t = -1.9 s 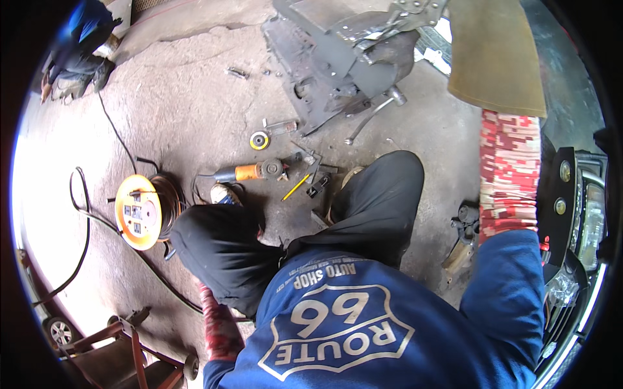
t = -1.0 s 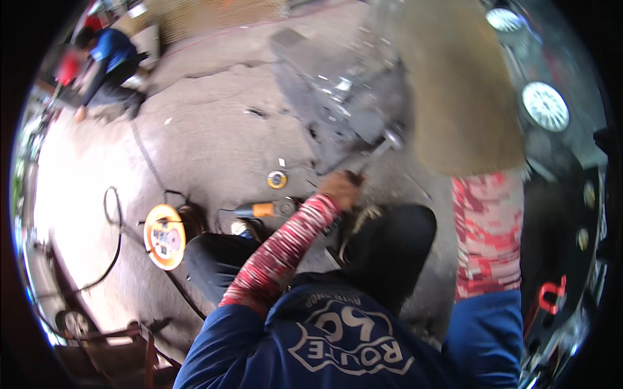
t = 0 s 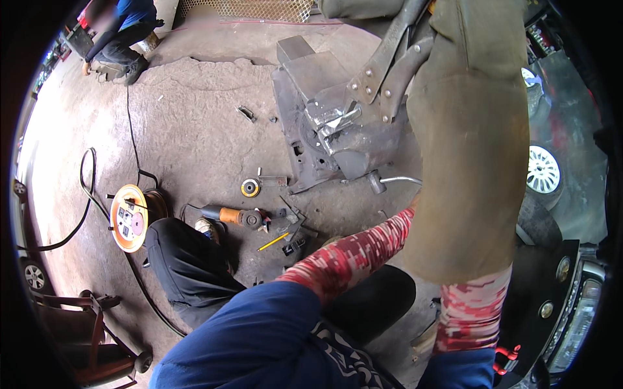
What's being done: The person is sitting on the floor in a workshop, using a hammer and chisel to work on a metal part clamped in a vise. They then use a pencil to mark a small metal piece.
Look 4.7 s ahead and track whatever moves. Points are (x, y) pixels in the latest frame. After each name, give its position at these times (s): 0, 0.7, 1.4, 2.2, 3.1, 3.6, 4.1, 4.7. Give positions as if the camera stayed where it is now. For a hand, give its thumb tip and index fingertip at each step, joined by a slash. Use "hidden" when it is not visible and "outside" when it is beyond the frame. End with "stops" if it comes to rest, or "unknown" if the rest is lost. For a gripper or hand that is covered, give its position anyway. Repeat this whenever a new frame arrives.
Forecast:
locking pliers: (391, 60) (412, 86) (422, 101) (420, 134) (397, 176) (344, 189) (277, 207) (220, 210)
bent shiny metal bracket: (337, 121) (271, 140) (325, 64) (367, 92) (355, 98) (355, 106) (354, 129) (275, 93)
metal vise handle: (399, 180) (363, 195) stops
left hand: (442, 179)/(455, 188) (195, 237)/(199, 227) (177, 230)/(172, 221) (194, 218)/(189, 203) (197, 225)/(193, 212) (337, 222)/(337, 209) (247, 216)/(264, 231) (196, 260)/(221, 253)
right hand: outside outside (521, 111)/(512, 121) (486, 163)/(473, 156) (427, 230)/(410, 214) (319, 247)/(321, 237) (304, 253)/(288, 253) (275, 262)/(273, 238)

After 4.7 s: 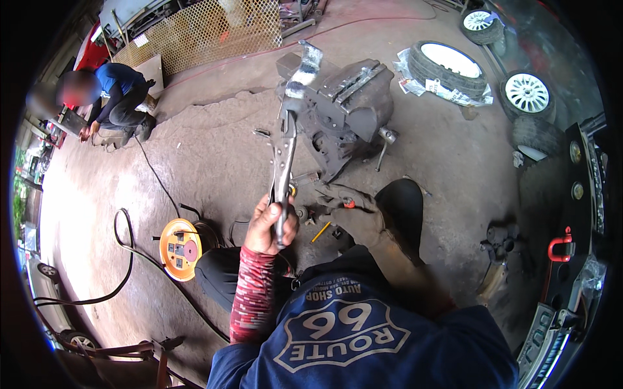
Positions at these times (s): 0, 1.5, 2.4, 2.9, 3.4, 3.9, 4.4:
locking pliers: (285, 160) (329, 168) (360, 159) (384, 149) (397, 134) (343, 190) (324, 180)
bent shiny metal bracket: (304, 74) (283, 106) (308, 119) (366, 82) (372, 81) (306, 152) (295, 166)
left hand: (273, 205)/(291, 200) (329, 228)/(311, 205) (241, 234)/(247, 229) (246, 231)/(252, 226) (241, 230)/(248, 225) (262, 221)/(267, 218) (314, 237)/(314, 241)
right hand: (333, 210)/(326, 191) (309, 185)/(312, 173) (365, 167)/(366, 147) (360, 172)/(358, 157) (376, 152)/(371, 138) (334, 190)/(328, 181) (320, 184)/(315, 181)

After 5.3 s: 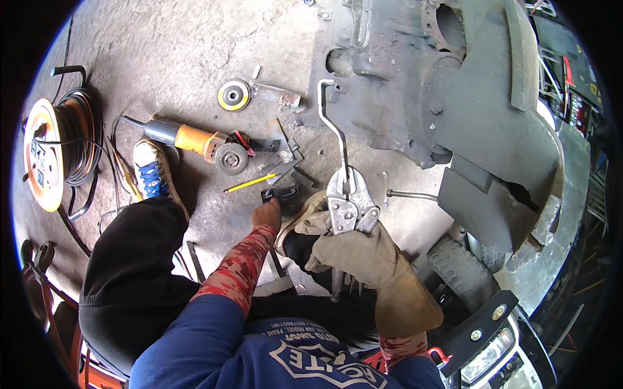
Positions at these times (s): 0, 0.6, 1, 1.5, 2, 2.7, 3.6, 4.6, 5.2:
locking pliers: (349, 209) (356, 220) (381, 247) (494, 255) (458, 293) (534, 268) (497, 243) (444, 286) (463, 271)
bent shiny metal bracket: (329, 122) (341, 126) (402, 128) (549, 203) (491, 247) (564, 218) (549, 191) (514, 258) (536, 234)
hammer: (294, 190) (292, 181) (269, 204) (184, 294) (197, 266) (210, 234) (233, 244) (219, 233) (210, 229)
left hand: (275, 207)/(272, 207) (295, 206)/(284, 196) (321, 209)/(318, 192) (191, 316)/(194, 295) (215, 279)/(209, 269) (229, 250)/(227, 246) (245, 272)/(238, 254) (233, 253)/(226, 246) (229, 247)/(222, 238)
right hand: (316, 248)/(316, 245) (318, 260)/(314, 254) (356, 273)/(340, 261) (457, 274)/(463, 261) (426, 311)/(424, 295) (508, 303)/(503, 287) (443, 271)/(445, 255) (412, 285)/(414, 275) (429, 277)/(426, 263)

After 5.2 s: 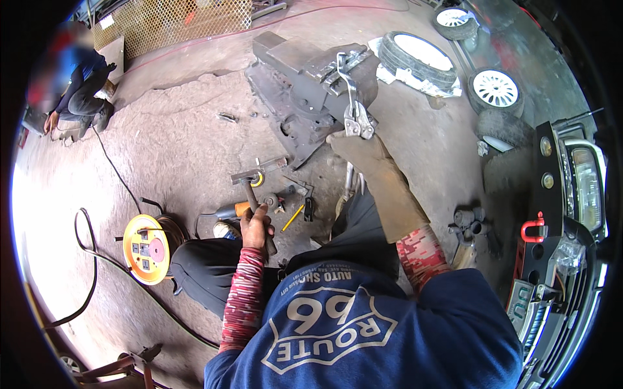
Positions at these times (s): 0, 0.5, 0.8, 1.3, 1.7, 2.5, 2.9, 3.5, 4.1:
locking pliers: (357, 124) (367, 124) (339, 152) (356, 137) (378, 97) (363, 85) (361, 85) stops
bent shiny metal bracket: (347, 76) (336, 76) (316, 101) (338, 87) (331, 76) (323, 63) stops
hammer: (252, 197) (251, 197) (252, 196) (252, 197) (251, 198) (251, 197) (251, 197) (251, 196) (268, 55)
right hand: (335, 140)/(335, 140) (344, 148)/(347, 148) (317, 172)/(319, 172) (342, 149)/(336, 150) (386, 117)/(398, 116) (381, 120)/(379, 112) (380, 121)/(378, 114) (374, 118)/(379, 116) (375, 114)/(380, 114)

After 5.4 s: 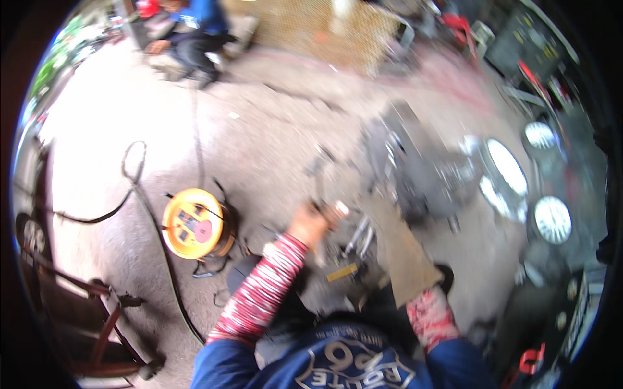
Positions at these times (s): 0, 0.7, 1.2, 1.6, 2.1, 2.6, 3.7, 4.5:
locking pliers: (368, 209) (340, 178) (362, 170) (363, 170) (389, 167) (382, 159) (379, 158) (377, 154)
bent shiny metal bracket: (393, 156) (361, 139) (398, 134) (395, 133) (419, 145) (415, 144) (406, 143) (405, 140)
hammer: (319, 183) (315, 175) (333, 169) (341, 170) (355, 169) (336, 143) (411, 85) (399, 129)
left hand: (342, 212)/(328, 203) (333, 205)/(320, 196) (338, 211)/(331, 200) (343, 212)/(343, 198) (361, 194)/(355, 186) (343, 159)/(337, 164) (400, 121)/(395, 103) (392, 139)/(383, 137)
right hand: (365, 207)/(367, 204) (361, 221)/(361, 222) (361, 261)/(362, 265) (362, 246)/(360, 250) (352, 168)/(347, 174) (356, 152)/(351, 154) (363, 149)/(357, 150) (360, 148)/(355, 149)

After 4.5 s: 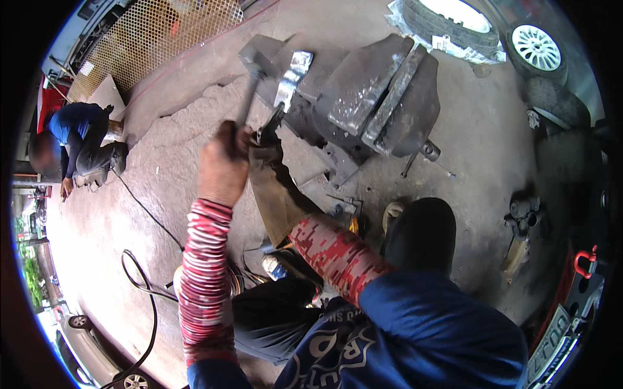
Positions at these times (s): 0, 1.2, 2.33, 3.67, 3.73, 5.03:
locking pliers: (272, 124) (268, 118) (266, 120) (291, 155) (293, 153) (312, 161)
bent shiny metal bracket: (293, 78) (291, 77) (287, 75) (299, 98) (300, 97) (318, 115)
hammer: (247, 99) (255, 94) (253, 94) (197, 211) (198, 210) (211, 197)
left hand: (247, 125)/(238, 129) (247, 108)/(235, 119) (254, 121)/(242, 128) (208, 221)/(221, 227) (208, 221)/(221, 228) (221, 208)/(234, 218)
right hand: (246, 138)/(244, 142) (240, 133)/(239, 136) (239, 135)/(239, 138) (265, 174)/(267, 174) (264, 173)/(266, 174) (291, 177)/(296, 171)

